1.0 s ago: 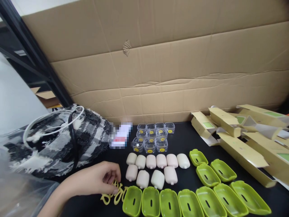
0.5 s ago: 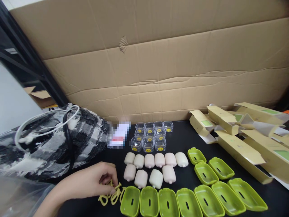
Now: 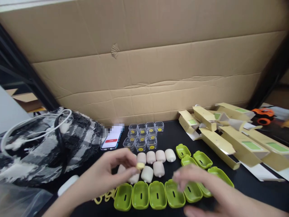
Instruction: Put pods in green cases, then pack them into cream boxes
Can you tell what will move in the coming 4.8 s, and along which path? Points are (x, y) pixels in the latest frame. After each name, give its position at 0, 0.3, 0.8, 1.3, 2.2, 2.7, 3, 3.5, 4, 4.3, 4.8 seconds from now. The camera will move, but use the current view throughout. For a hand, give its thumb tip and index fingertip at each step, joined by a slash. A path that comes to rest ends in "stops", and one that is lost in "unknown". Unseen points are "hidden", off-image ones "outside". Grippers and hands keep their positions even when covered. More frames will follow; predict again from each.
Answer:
yellow plastic loop: (140, 166) (190, 158) (206, 130) (204, 125) (174, 173) (177, 178) (181, 165) (172, 169) (172, 171) (173, 175) (174, 181)
green plastic case: (183, 151) (183, 151) (183, 150) (183, 135) (163, 173) (167, 175) (153, 164) (169, 171) (170, 173) (170, 174) (172, 176)
left hand: (137, 169)/(136, 170) (192, 159)/(185, 159) (180, 158)/(190, 151) (190, 144)/(187, 131) (165, 175)/(169, 163) (172, 189)/(168, 166) (163, 169)/(152, 154) (171, 180)/(169, 162) (174, 180)/(172, 163) (176, 184)/(175, 167) (171, 178)/(173, 169)
right hand: (186, 208)/(173, 181) (196, 162)/(197, 164) (206, 132)/(205, 129) (204, 131)/(202, 124) (178, 184)/(170, 170) (180, 184)/(181, 184) (186, 168)/(181, 162) (180, 176)/(170, 171) (180, 181)/(171, 175) (180, 178)/(171, 177) (177, 178)/(169, 176)

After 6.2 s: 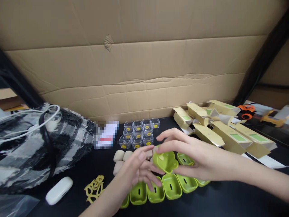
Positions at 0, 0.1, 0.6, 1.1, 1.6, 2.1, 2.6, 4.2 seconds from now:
green plastic case: (164, 162) (161, 162) (148, 170) (147, 159) (152, 177) (155, 186) (155, 192) (153, 180)
white pod: (167, 150) (167, 150) (167, 150) (168, 134) (159, 171) (158, 180) (163, 189) (148, 183)
left hand: (149, 150)/(154, 149) (148, 154)/(158, 151) (154, 161)/(156, 153) (142, 153)/(152, 148) (149, 164)/(159, 168) (152, 174)/(161, 175) (156, 184)/(159, 184) (164, 194)/(163, 163)
right hand: (174, 167)/(157, 157) (172, 166)/(150, 156) (171, 157)/(158, 134) (172, 140)/(164, 131) (165, 184)/(154, 169) (165, 190)/(148, 177) (159, 194)/(149, 187) (165, 196)/(153, 174)

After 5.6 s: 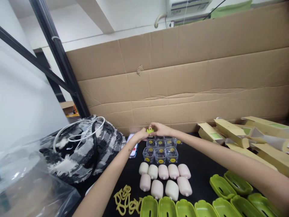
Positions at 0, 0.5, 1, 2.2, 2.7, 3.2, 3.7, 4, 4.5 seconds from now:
yellow plastic loop: (150, 128) (151, 135) (152, 133) stops
green plastic case: (150, 131) (151, 139) (152, 136) stops
yellow plastic loop: hidden hidden hidden (219, 191) (225, 161) (225, 172) (226, 190) (217, 192) hidden
green plastic case: (205, 210) (205, 210) (205, 210) (205, 210) (205, 210) (208, 191) (207, 194) (211, 190) (213, 191)
right hand: (148, 133)/(147, 129) (149, 136)/(148, 134) (153, 130)/(152, 126) (215, 202)/(200, 175) (222, 166)/(214, 156) (222, 178)/(217, 169) (227, 197)/(221, 187) (228, 198)/(215, 191) (227, 196)/(216, 192)

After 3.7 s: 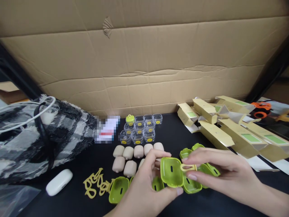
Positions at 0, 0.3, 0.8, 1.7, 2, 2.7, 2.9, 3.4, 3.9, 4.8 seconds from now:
yellow plastic loop: (189, 168) (181, 169) hidden hidden (178, 166) (162, 156) (156, 152) (156, 160) hidden hidden
green plastic case: (172, 172) (175, 168) (177, 170) (187, 179) (188, 185) (151, 154) (157, 155) (158, 160) (164, 180) (169, 188)
pale pink pod: (158, 147) (158, 147) (158, 147) (158, 147) (158, 147) (166, 143) (168, 141) (174, 137) (174, 177) (182, 200)
left hand: (183, 190)/(173, 162) (181, 192)/(179, 156) (186, 181)/(183, 159) (188, 189)/(186, 161) unknown
right hand: (188, 173)/(185, 166) (190, 173)/(179, 169) (189, 174)/(180, 170) (182, 174)/(188, 169) (188, 175)/(191, 176) (168, 153)/(159, 149) (166, 156)/(160, 153) (174, 147)/(168, 137) (173, 192)/(164, 171) (175, 201)/(176, 199)

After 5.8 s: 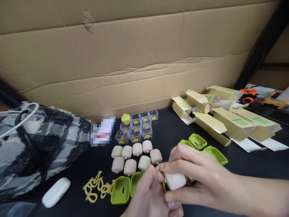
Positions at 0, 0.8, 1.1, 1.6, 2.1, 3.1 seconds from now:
green plastic case: (164, 183) (166, 177) (168, 179) (170, 180) (171, 177) (177, 180)
pale pink pod: (175, 180) (171, 184) (172, 186) (172, 186) (171, 178) (176, 179)
left hand: (168, 174)/(175, 178) (187, 174)/(184, 173) (192, 178)/(184, 179) (197, 187)/(187, 188) (164, 159)/(185, 176) (173, 166)/(192, 175)
right hand: (167, 200)/(159, 173) (186, 186)/(181, 195) (184, 188)/(189, 201) (191, 195)/(193, 202) (187, 205)/(166, 157) (179, 207)/(165, 169)

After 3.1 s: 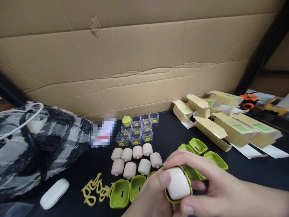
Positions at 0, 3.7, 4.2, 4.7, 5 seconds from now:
green plastic case: (178, 185) (135, 120) stops
green plastic case: (192, 173) (192, 173) (185, 174) (174, 171) (178, 174)
right hand: (179, 213)/(166, 173) (139, 117)/(136, 113) (192, 189)/(178, 173) (177, 185)/(164, 169) (184, 190)/(165, 163)

